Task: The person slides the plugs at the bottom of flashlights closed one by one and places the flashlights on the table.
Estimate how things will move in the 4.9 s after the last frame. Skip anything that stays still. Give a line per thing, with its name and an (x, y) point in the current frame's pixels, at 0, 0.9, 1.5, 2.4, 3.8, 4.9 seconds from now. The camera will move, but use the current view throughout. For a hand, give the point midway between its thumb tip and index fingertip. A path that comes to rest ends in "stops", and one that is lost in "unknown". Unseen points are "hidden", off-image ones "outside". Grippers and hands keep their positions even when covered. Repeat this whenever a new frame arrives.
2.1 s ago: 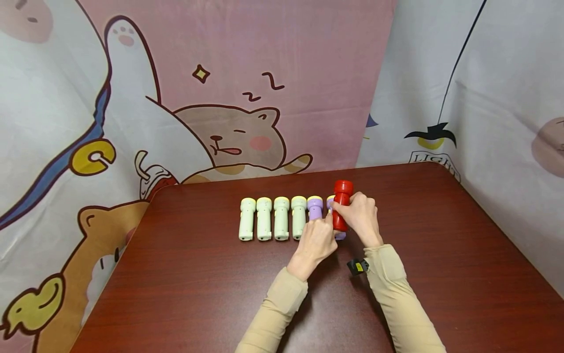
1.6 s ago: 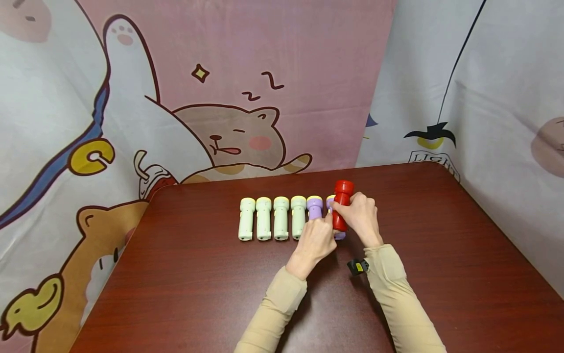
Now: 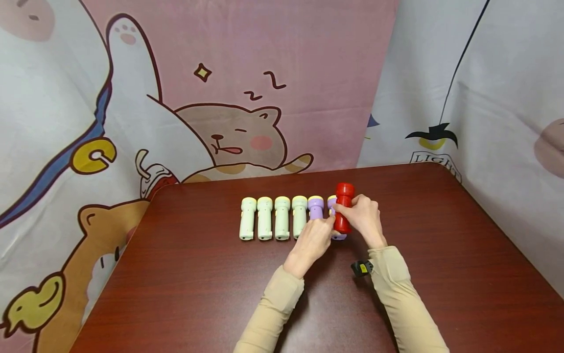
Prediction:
red flashlight: (344, 208) (356, 210) (359, 214) stops
right hand: (347, 206) (360, 207) (361, 214) (357, 217) (358, 217) (363, 211)

